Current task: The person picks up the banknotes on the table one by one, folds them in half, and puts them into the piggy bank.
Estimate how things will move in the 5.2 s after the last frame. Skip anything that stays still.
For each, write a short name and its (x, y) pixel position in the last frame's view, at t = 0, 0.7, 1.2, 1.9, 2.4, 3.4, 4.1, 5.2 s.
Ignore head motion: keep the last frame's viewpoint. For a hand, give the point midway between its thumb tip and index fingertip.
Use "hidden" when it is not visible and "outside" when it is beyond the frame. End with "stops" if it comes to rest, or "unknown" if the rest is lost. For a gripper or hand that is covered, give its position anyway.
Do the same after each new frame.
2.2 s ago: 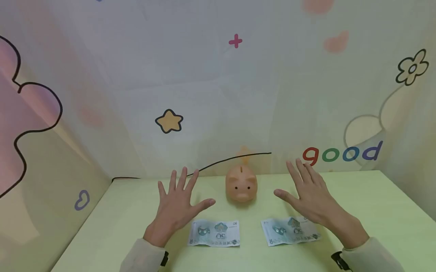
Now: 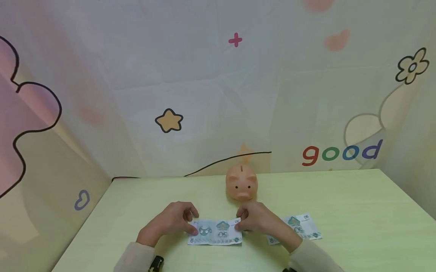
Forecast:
pale green 50 banknote: (215, 232) (216, 232) (216, 232) (219, 208) (226, 194) (234, 192) (233, 191) (232, 187)
left hand: (201, 220) (199, 220) (198, 219) (202, 204) (216, 190) (235, 188) (234, 187) (221, 177)
right hand: (238, 218) (239, 218) (240, 218) (243, 199) (244, 185) (237, 185) (235, 183) (243, 179)

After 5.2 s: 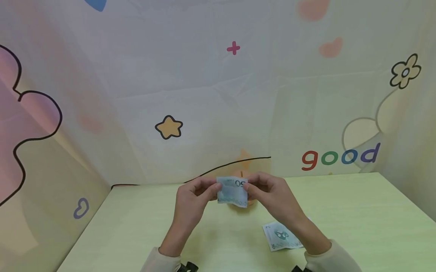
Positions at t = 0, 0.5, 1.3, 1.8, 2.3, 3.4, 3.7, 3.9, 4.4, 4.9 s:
pale green 50 banknote: (232, 191) (234, 192) (235, 190) (237, 188) (238, 187) (240, 186) (240, 187) (240, 187) stops
left hand: (222, 182) (221, 182) (223, 183) (224, 185) (226, 188) (227, 192) (227, 194) (228, 194) (227, 187) (231, 188)
right hand: (244, 183) (246, 183) (247, 181) (249, 179) (250, 177) (251, 176) (251, 177) (250, 178) (249, 179) (247, 180)

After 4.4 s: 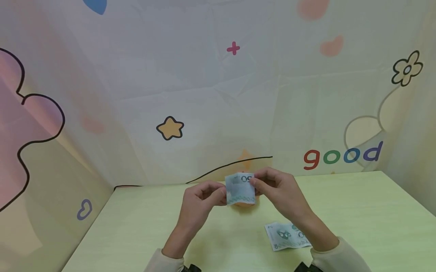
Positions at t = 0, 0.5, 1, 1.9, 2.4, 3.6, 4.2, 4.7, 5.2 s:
pale green 50 banknote: (240, 188) (241, 190) (241, 192) (238, 195) (237, 196) (238, 199) (238, 197) (240, 194) (241, 193)
left hand: (229, 187) (232, 188) (234, 188) (234, 191) (232, 189) (230, 186) (232, 188) (235, 190) (237, 191)
right hand: (251, 179) (248, 180) (245, 182) (244, 181) (243, 185) (242, 187) (243, 185) (246, 182) (247, 181)

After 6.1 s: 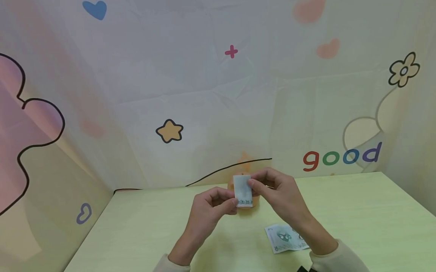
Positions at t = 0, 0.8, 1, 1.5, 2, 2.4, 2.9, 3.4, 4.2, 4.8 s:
pale green 50 banknote: (243, 191) (244, 190) (244, 190) (240, 194) (240, 196) (240, 196) (242, 197) (239, 199) (239, 203) (238, 206)
left hand: (238, 196) (239, 198) (239, 198) (233, 188) (234, 190) (235, 191) (239, 194) (238, 192) (238, 192) (235, 190)
right hand: (249, 179) (249, 179) (249, 179) (246, 183) (244, 184) (244, 184) (241, 186) (240, 188) stops

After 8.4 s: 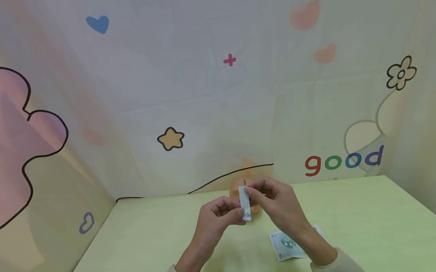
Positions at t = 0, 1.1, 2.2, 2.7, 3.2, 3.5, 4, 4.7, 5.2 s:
left hand: (244, 204) (246, 208) (248, 207) (249, 209) (248, 207) (250, 209) (248, 209) (251, 211) (252, 210)
right hand: (245, 187) (246, 188) (250, 183) (251, 183) (252, 182) (252, 182) (251, 183) (249, 185) (251, 187)

